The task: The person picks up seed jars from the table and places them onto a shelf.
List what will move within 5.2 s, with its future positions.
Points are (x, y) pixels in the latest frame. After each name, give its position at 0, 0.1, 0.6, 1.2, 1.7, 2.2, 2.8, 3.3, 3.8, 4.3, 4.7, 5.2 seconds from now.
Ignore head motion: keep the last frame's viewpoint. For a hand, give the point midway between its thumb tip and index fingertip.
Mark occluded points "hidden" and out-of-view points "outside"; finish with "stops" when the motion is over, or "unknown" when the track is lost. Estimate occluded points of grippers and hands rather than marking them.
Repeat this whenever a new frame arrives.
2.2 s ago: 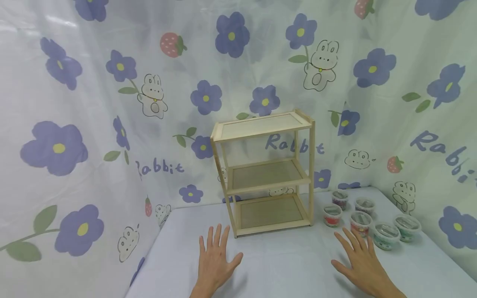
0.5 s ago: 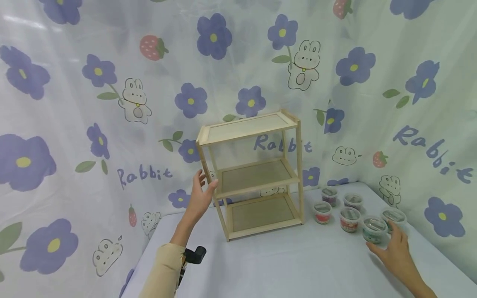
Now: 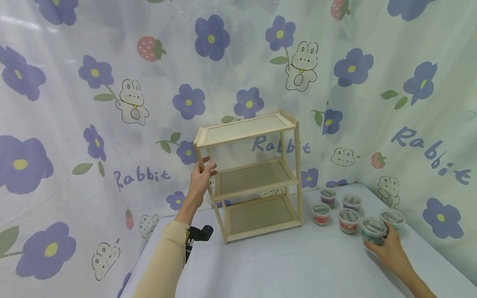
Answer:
teal-label seed jar: (374, 231) (373, 230) (373, 230) (359, 204) (334, 152) (300, 103) (244, 107) (221, 122) (216, 126) stops
right hand: (372, 231) (371, 230) (369, 227) (354, 199) (329, 145) (294, 95) (238, 99) (214, 111) (209, 116) (226, 107) (266, 89) (336, 105)

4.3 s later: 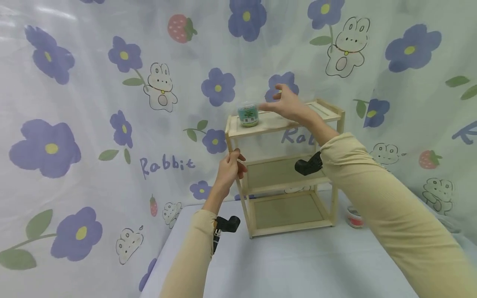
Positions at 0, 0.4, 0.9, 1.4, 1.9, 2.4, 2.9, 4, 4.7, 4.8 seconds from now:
teal-label seed jar: (449, 226) (449, 226) (449, 226) (449, 226) (449, 226) (441, 227) (438, 217) (380, 107) (314, 90) (309, 92)
right hand: (260, 93) (310, 73) (395, 93) (433, 168) (442, 210) (438, 215) (438, 205) (379, 90) (306, 70) (300, 74)

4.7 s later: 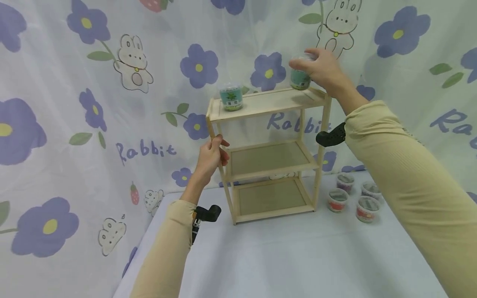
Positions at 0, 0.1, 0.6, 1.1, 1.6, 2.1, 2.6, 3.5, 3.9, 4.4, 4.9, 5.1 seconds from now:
teal-label seed jar: (302, 74) (296, 76) (291, 84) stops
red-label seed jar: (367, 209) (367, 209) (367, 209) (367, 209) (367, 209) (367, 209) (367, 209) (366, 209) (366, 208) (369, 205) (357, 199) (349, 197)
right hand: (294, 51) (288, 55) (282, 65) (279, 66) (289, 60) (332, 40) (363, 93) (362, 195) (359, 201) (362, 199) (347, 192) (339, 191)

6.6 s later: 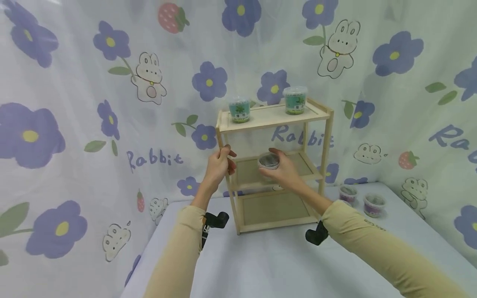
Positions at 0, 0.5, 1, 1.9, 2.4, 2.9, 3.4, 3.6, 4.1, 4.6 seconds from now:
red-label seed jar: (269, 165) (250, 162) stops
right hand: (258, 159) (240, 157) (240, 158) (293, 172) (340, 199) (337, 209) (332, 206) (331, 205) (333, 205) (328, 201)

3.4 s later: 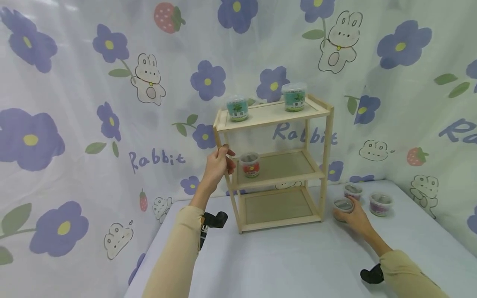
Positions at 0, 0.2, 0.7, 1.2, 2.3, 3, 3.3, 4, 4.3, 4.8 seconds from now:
red-label seed jar: (342, 209) (340, 208) (343, 209) (338, 204) (305, 168) (293, 158) stops
right hand: (336, 205) (334, 204) (336, 204) (330, 200) (297, 164) (285, 151) (287, 149) (301, 151) (315, 153) (365, 157)

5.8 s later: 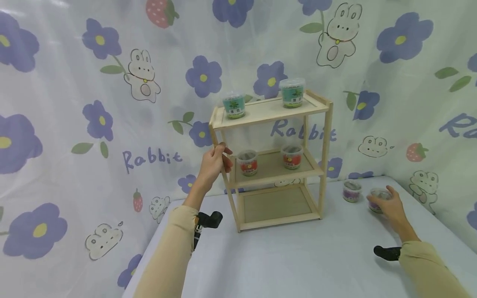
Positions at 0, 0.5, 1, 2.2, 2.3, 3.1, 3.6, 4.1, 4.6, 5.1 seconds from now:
purple-label seed jar: (379, 201) (381, 198) (359, 207) (266, 205) (262, 204) (256, 203) stops
right hand: (375, 192) (378, 191) (355, 200) (258, 201) (254, 200) (249, 199) (282, 201) (335, 218) (348, 200) (349, 191)

